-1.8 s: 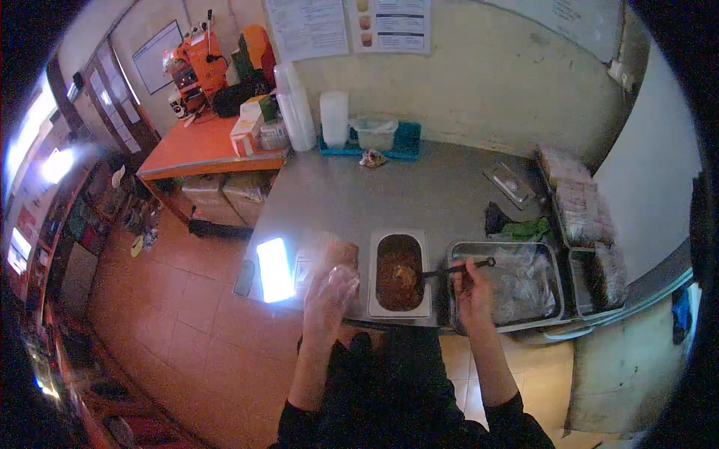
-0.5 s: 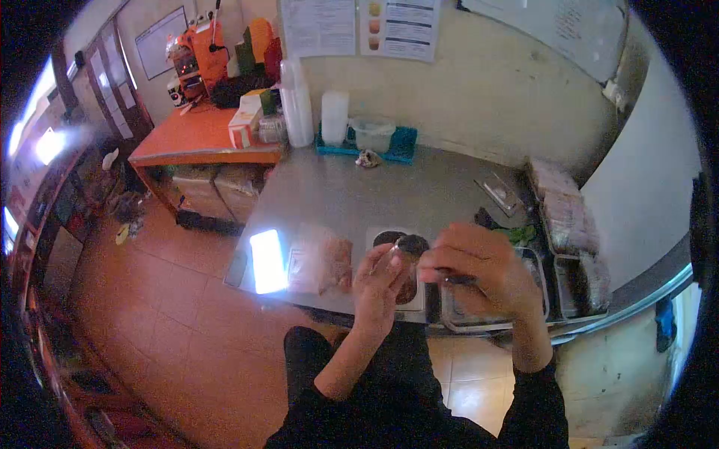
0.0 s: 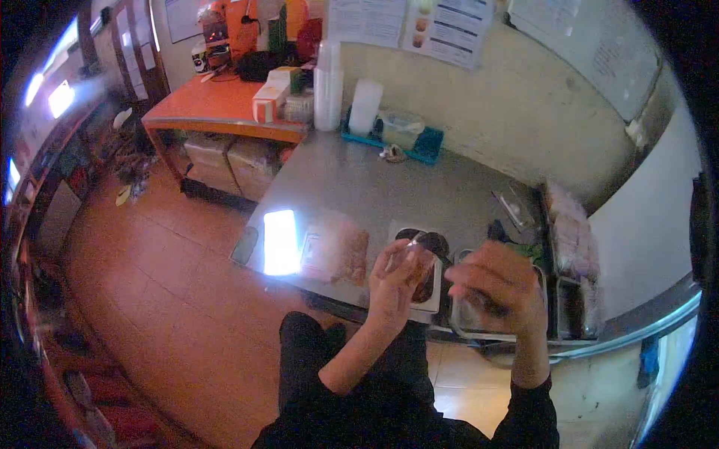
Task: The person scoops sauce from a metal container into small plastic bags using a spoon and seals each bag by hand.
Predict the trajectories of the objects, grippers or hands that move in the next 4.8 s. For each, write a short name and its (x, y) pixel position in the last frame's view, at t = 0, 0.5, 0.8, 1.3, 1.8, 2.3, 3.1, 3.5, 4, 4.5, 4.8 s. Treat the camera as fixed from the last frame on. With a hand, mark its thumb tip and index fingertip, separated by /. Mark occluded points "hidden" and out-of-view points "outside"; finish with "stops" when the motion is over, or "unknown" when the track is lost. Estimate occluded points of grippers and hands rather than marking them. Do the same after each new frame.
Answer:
black long-handled spoon: (461, 275) (489, 247) (448, 261) (435, 235) stops
small clear plastic bag: (413, 262) (407, 264) (393, 267) (400, 276) (405, 274) (416, 277) (395, 279) (399, 280) (395, 294) (393, 297) (393, 301)
left hand: (411, 257)/(407, 244) (390, 258)/(394, 248) (376, 263)/(376, 252) (394, 281)/(386, 275) (393, 281)/(390, 271) (405, 277)/(408, 268) (378, 253)/(378, 257) (396, 280)/(397, 277) (400, 300)/(398, 298) (386, 286)/(386, 284) (392, 293)/(390, 291)
right hand: (454, 295)/(458, 279) (514, 250)/(501, 246) (477, 249)/(463, 249) (419, 283)/(411, 283) (425, 277)/(422, 279) (430, 274)/(423, 271) (411, 274)/(414, 261) (422, 263)/(421, 266) (404, 275)/(408, 276) (410, 293)/(415, 293) (408, 298)/(413, 297)

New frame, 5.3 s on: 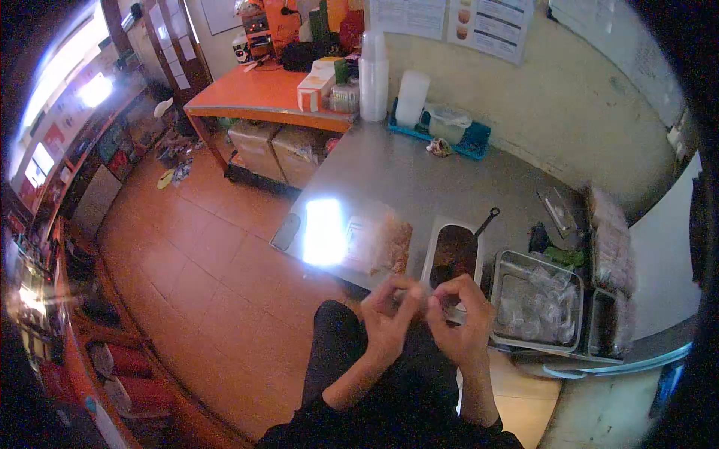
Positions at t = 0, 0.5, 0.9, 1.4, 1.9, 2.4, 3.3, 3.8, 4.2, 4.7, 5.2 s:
black long-handled spoon: (476, 233) (476, 233) (476, 233) (476, 233) (476, 233) (476, 233) (476, 235) (481, 271) (475, 277) (484, 279) (487, 279)
small clear plastic bag: (424, 302) (418, 298) (422, 303) (407, 311) (392, 261) (394, 260) hidden hidden hidden hidden hidden
small clear plastic bag: hidden hidden hidden hidden hidden (522, 310) (423, 304) (401, 300) (412, 304) stops
left hand: (415, 290)/(415, 291) (405, 284)/(404, 283) (417, 296)/(414, 296) (395, 297)/(391, 294) (402, 245)/(394, 241) (389, 219)/(384, 210) (421, 310)/(424, 285) (399, 304)/(402, 282) (405, 300)/(411, 284) (413, 303)/(416, 286) (413, 304)/(415, 286)
right hand: (435, 299)/(443, 296) (435, 296)/(442, 294) (427, 301)/(434, 297) (425, 305)/(433, 305) (513, 319)/(519, 308) (530, 314)/(532, 305) (476, 226)/(482, 225) (478, 274)/(479, 266) (476, 282)/(476, 274) (481, 286)/(478, 282) (506, 267)/(493, 276)

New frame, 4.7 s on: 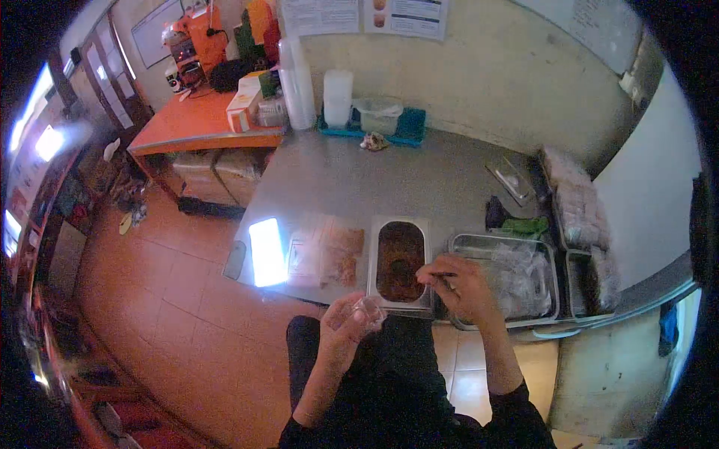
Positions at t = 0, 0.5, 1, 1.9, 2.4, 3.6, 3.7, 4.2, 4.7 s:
black long-handled spoon: (429, 275) (435, 273) (450, 269) (455, 252) (454, 237) (373, 220) (389, 213) (409, 268) (444, 252)
small clear plastic bag: (365, 315) (362, 317) (342, 299) (353, 250) (382, 252) (383, 260) (386, 260) (388, 253) (382, 255)
left hand: (360, 313)/(362, 293) (361, 314)/(361, 294) (339, 301)/(339, 284) (355, 247)/(355, 232) (380, 243)/(386, 231) (390, 260)/(385, 244) (387, 259)/(381, 243) (383, 254)/(377, 237) (381, 254)/(379, 239)
right hand: (428, 283)/(425, 279) (454, 256)/(442, 268) (482, 256)/(470, 265) (491, 241)/(478, 247) (499, 216)/(482, 226) (366, 236)/(386, 220) (385, 231)/(388, 211) (397, 301)/(415, 271) (463, 259)/(463, 244)

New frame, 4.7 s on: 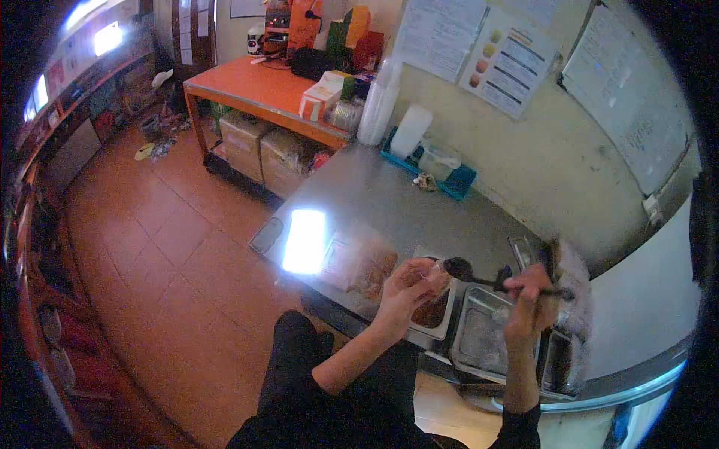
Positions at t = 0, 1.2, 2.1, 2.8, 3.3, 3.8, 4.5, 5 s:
black long-handled spoon: (503, 286) (449, 261) stops
small clear plastic bag: (430, 280) (427, 305) (360, 331) (343, 323) (362, 335) (367, 326) (354, 333) (350, 311)
left hand: (432, 278)/(432, 266) (420, 301)/(415, 295) (345, 321)/(344, 318) (339, 313)/(337, 305) (367, 346)/(365, 340) (364, 321)/(364, 318) (339, 316)/(339, 318) (369, 310)/(362, 306)
right hand: (519, 293)/(514, 285) (440, 309)/(433, 306) (370, 323)/(378, 317) (369, 322)/(369, 322) (374, 316)/(376, 318) (378, 323)/(381, 322) (375, 339)/(381, 340) (456, 329)/(457, 325)

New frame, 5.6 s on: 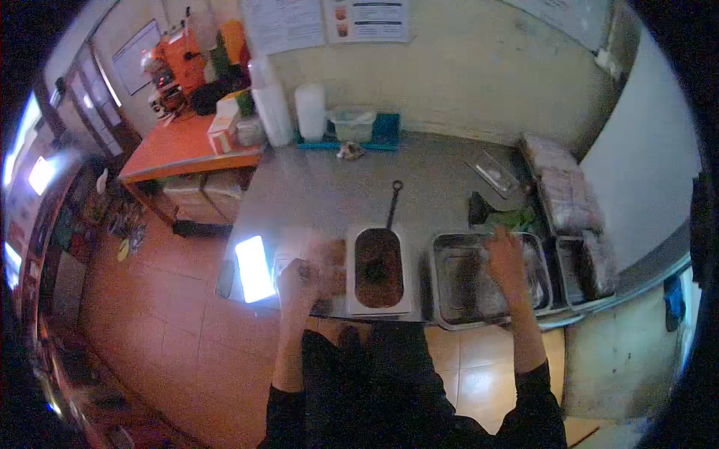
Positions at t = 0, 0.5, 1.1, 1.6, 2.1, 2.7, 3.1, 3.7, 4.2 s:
black long-handled spoon: (389, 224) (389, 224) (389, 224) (389, 224) (390, 254) (382, 291) (386, 273) (423, 265) (428, 260)
small clear plastic bag: hidden (372, 305) (333, 338) (326, 327) (321, 315) (334, 317) (337, 320) (325, 314) (315, 289)
left hand: (312, 267)/(308, 266) (384, 322)/(368, 283) (359, 345)/(354, 312) (341, 332)/(310, 293) (322, 318)/(312, 297) (334, 320)/(332, 304) (337, 323)/(335, 307) (328, 316)/(323, 300) (320, 289)/(313, 274)
right hand: (494, 254)/(489, 241) (392, 306)/(399, 298) (355, 346)/(342, 330) (385, 249)/(391, 237) (385, 251)/(390, 249) (382, 302)/(379, 288) (379, 281)/(393, 276) (450, 243)/(440, 254) (459, 244)/(448, 251)

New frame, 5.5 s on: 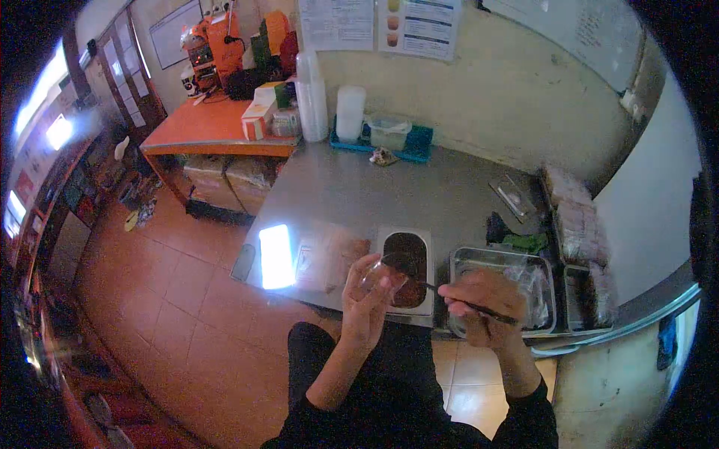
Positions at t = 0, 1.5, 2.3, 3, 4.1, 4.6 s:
black long-handled spoon: (447, 293) (441, 287) (440, 292) (449, 297) (458, 282) (437, 278)
small clear plastic bag: (382, 280) (353, 303) (333, 293) (325, 300) (325, 306) (333, 307)
left hand: (386, 281)/(374, 253) (349, 308)/(341, 286) (328, 295)/(322, 276) (321, 300)/(315, 282) (321, 306)/(314, 289) (325, 308)/(321, 290)
right hand: (443, 312)/(446, 291) (465, 273)/(450, 283) (453, 291)/(447, 294) (466, 300)/(457, 298) (474, 282)/(464, 284) (446, 275)/(441, 278)

